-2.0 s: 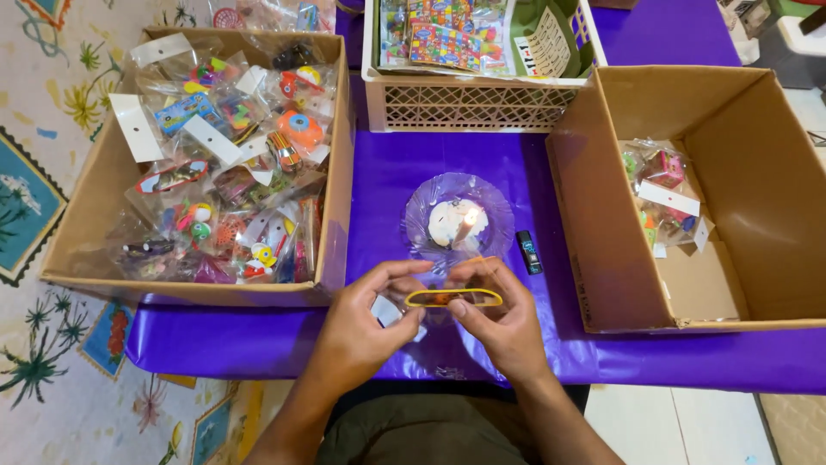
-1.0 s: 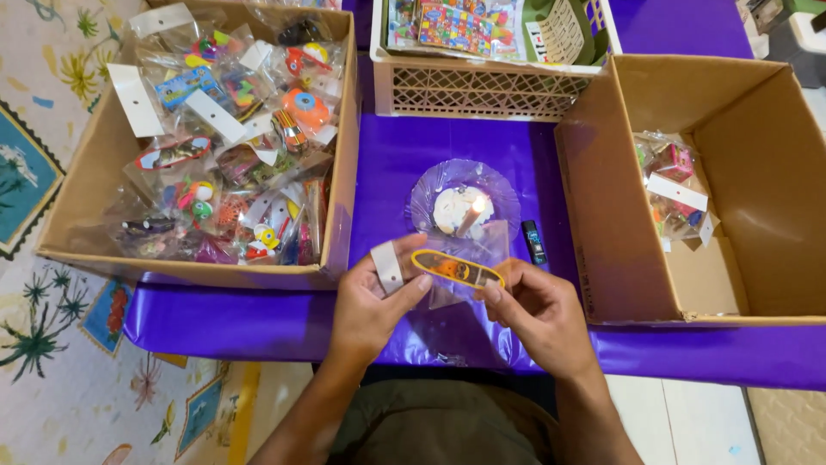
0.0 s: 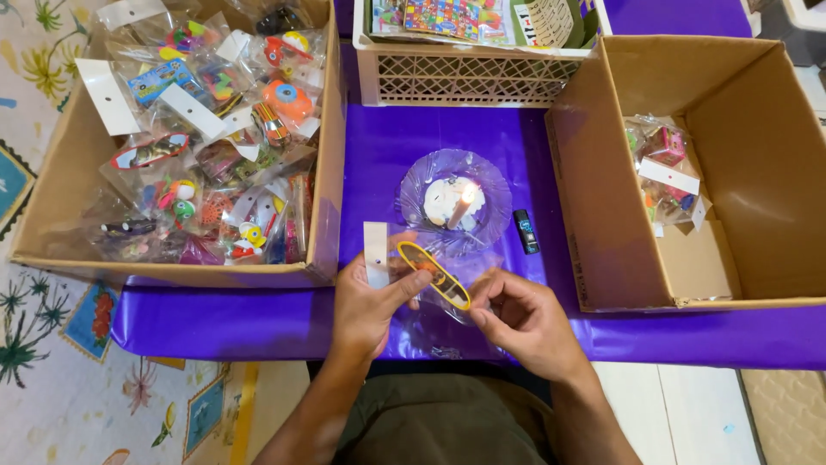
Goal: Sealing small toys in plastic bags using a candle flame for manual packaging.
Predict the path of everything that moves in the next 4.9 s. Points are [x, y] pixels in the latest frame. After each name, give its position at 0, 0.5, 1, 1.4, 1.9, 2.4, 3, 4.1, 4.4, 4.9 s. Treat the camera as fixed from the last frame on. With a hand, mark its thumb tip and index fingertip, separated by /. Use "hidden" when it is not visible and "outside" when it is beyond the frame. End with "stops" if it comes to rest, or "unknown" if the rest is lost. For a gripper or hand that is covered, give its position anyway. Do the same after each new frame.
yellow toy skateboard in clear plastic bag: [432, 274] [433, 279] [437, 273] [446, 274] [444, 281] [443, 283] [438, 307] [439, 341] [443, 346] [445, 346]
left hand: [431, 274]/[409, 235] [440, 289]/[409, 233] [433, 284]/[404, 237] [433, 292]/[406, 243] [425, 281]/[417, 261] [416, 280]/[417, 265] [426, 286]/[428, 273] [448, 312]/[451, 306] [458, 313]/[459, 303] [388, 271]/[444, 278]
right hand: [470, 313]/[480, 315] [459, 320]/[464, 320] [465, 317]/[466, 316] [477, 312]/[484, 312] [476, 318]/[479, 317] [475, 319]/[478, 321] [480, 327]/[482, 320] [475, 329]/[472, 328] [491, 309]/[472, 262] [480, 315]/[479, 310]

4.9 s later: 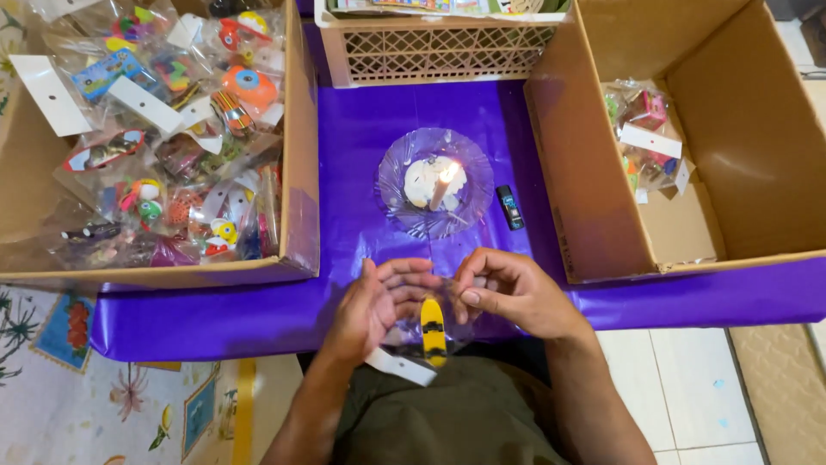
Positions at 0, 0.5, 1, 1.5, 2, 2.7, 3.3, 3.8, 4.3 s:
yellow toy skateboard in clear plastic bag: [429, 332] [441, 323] [438, 309] [444, 316] [436, 312] stops
left hand: [366, 260]/[426, 263] [431, 290]/[431, 277] [424, 272]/[424, 268] [422, 279]/[423, 271] [420, 271]/[421, 270] [410, 271]/[413, 277] [412, 282]/[415, 283] [410, 285]/[413, 289] [398, 294]/[418, 270]
right hand: [461, 298]/[460, 293] [449, 281]/[448, 265] [445, 278]/[443, 262] [446, 279]/[445, 268] [449, 273]/[445, 265] [453, 271]/[446, 271] [453, 277]/[451, 278] [435, 287]/[430, 273] [453, 282]/[444, 266]

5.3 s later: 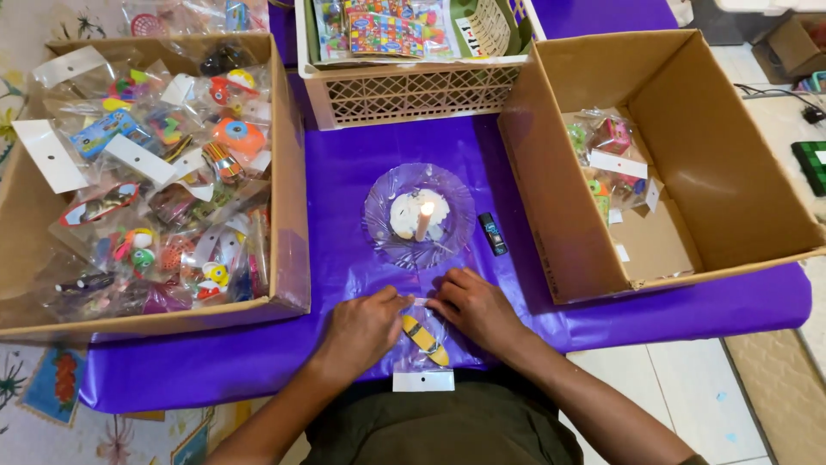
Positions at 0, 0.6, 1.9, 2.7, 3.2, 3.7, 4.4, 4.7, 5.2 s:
left hand: [398, 316]/[408, 308] [414, 301]/[412, 299] [412, 308]/[410, 307] [400, 318]/[416, 308] [400, 326]/[418, 307] [393, 333]/[412, 307] [389, 336]/[412, 305] [389, 334]/[412, 304] [380, 340]/[409, 307]
right hand: [431, 301]/[439, 300] [433, 307]/[434, 300] [435, 307]/[433, 302] [439, 316]/[432, 302] [435, 318]/[422, 305] [444, 314]/[427, 302] [450, 315]/[435, 302] stops

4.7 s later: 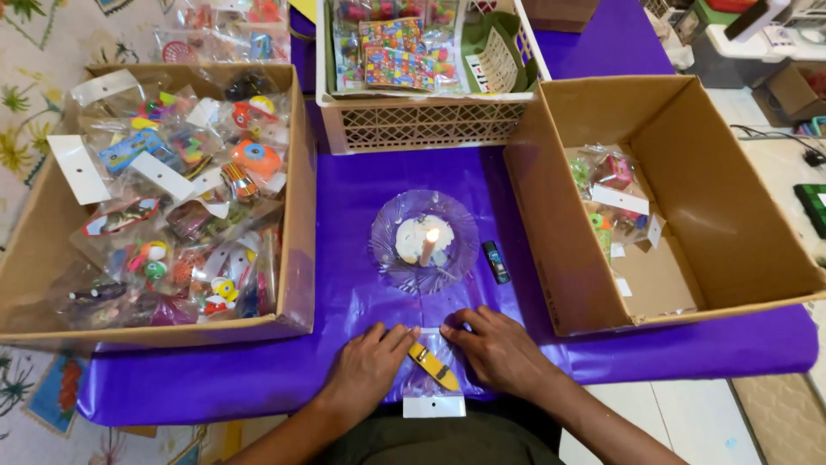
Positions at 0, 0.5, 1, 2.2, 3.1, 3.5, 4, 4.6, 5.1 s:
yellow toy skateboard in clear plastic bag: [434, 368] [431, 370] [434, 365] [425, 372] [419, 341] [418, 313] [410, 296] [402, 286] [399, 279]
left hand: [390, 357]/[415, 328] [382, 362]/[412, 330] [403, 347]/[414, 336] [421, 339]/[418, 330] [410, 307]/[408, 308] [400, 283]/[402, 279] [395, 260]/[392, 263] [382, 248]/[382, 251] [383, 242]/[379, 245]
right hand: [457, 342]/[441, 328] [458, 341]/[443, 328] [428, 348]/[425, 336] [433, 340]/[439, 334] [435, 309]/[435, 307] [438, 282]/[438, 282] [435, 260]/[439, 263] [425, 250]/[432, 261] [428, 245]/[435, 255]

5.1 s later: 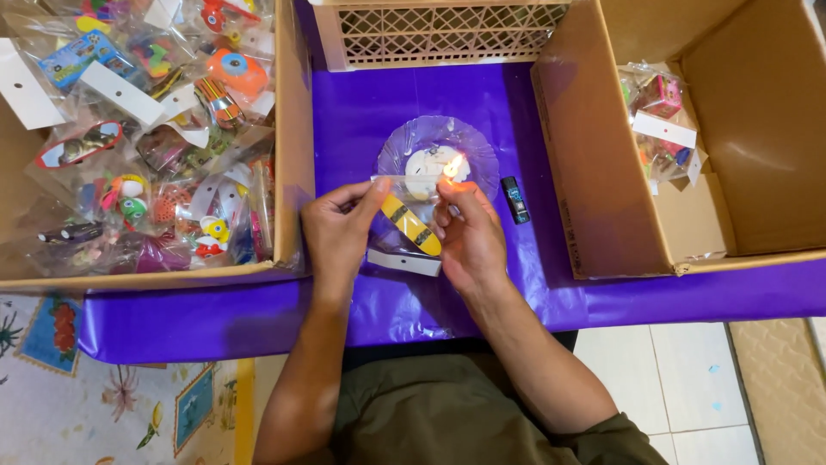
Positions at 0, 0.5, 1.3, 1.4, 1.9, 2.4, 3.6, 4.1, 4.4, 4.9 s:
yellow toy skateboard in clear plastic bag: [409, 223] [405, 218] [418, 215] [420, 215] [439, 215] [456, 216] [499, 230] [492, 230] stops
left hand: [392, 181]/[386, 184] [382, 173]/[377, 178] [391, 170]/[389, 179] [394, 170]/[393, 178] [414, 173]/[412, 181] [439, 172]/[432, 179] [487, 185]/[479, 188] [476, 191]/[470, 192] [464, 191]/[462, 200] [462, 183]/[457, 203]
right hand: [443, 185]/[451, 197] [438, 183]/[438, 187] [451, 180]/[452, 188] [454, 182]/[456, 190] [475, 176]/[474, 189] [492, 180]/[491, 189] [539, 197]/[540, 209] [532, 196]/[534, 209] stops

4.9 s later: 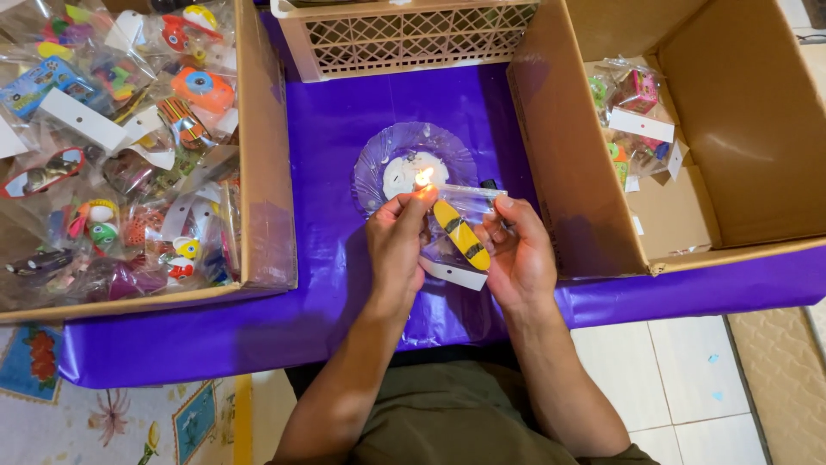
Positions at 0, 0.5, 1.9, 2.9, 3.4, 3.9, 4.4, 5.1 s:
yellow toy skateboard in clear plastic bag: [461, 235] [449, 231] [392, 229] [418, 224] [440, 225] [455, 229] [450, 248] [436, 275]
left hand: [434, 190]/[430, 211] [425, 186]/[424, 201] [354, 190]/[357, 205] [386, 186]/[386, 197] [410, 183]/[409, 194] [427, 186]/[426, 199] [433, 215]/[430, 217] [433, 252]/[428, 249]
right hand: [501, 201]/[503, 214] [487, 196]/[493, 210] [422, 189]/[428, 198] [452, 185]/[458, 200] [474, 187]/[481, 202] [490, 194]/[496, 209] [502, 221]/[492, 210] [462, 257]/[461, 246]

